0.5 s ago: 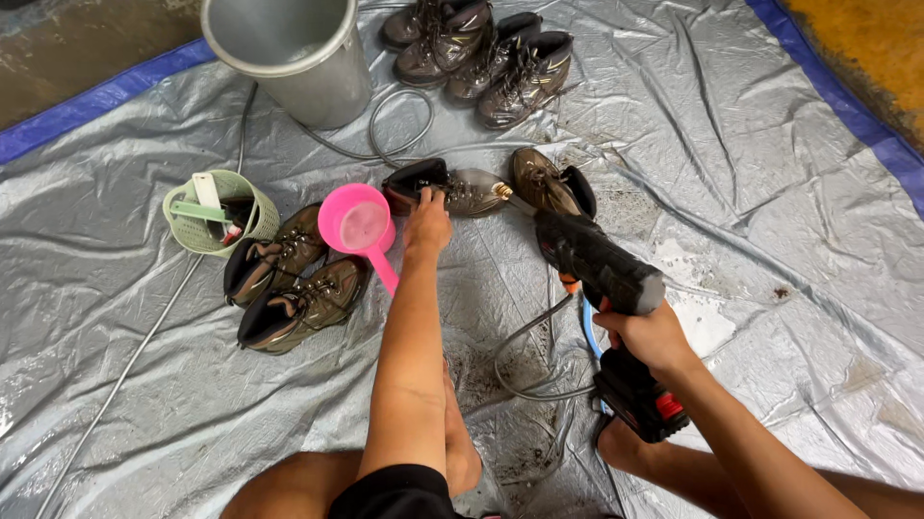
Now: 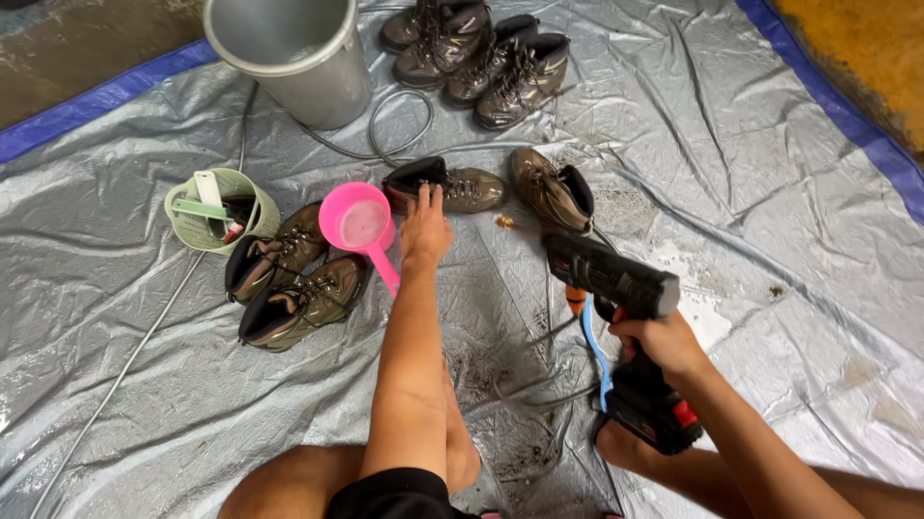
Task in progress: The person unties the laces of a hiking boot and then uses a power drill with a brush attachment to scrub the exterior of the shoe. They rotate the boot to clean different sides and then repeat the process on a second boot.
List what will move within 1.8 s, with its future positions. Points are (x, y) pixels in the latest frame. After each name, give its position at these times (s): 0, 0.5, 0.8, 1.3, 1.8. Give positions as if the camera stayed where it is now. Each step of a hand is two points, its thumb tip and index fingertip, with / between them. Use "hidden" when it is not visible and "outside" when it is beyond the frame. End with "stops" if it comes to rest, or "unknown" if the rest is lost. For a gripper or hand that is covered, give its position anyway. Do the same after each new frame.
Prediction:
left hand: (443, 221)/(438, 190) (432, 214)/(435, 197) (433, 195)/(430, 179) (462, 196)/(464, 164) (465, 183)/(453, 170)
right hand: (612, 331)/(614, 327) (617, 331)/(618, 328) (626, 337)/(631, 336) stops

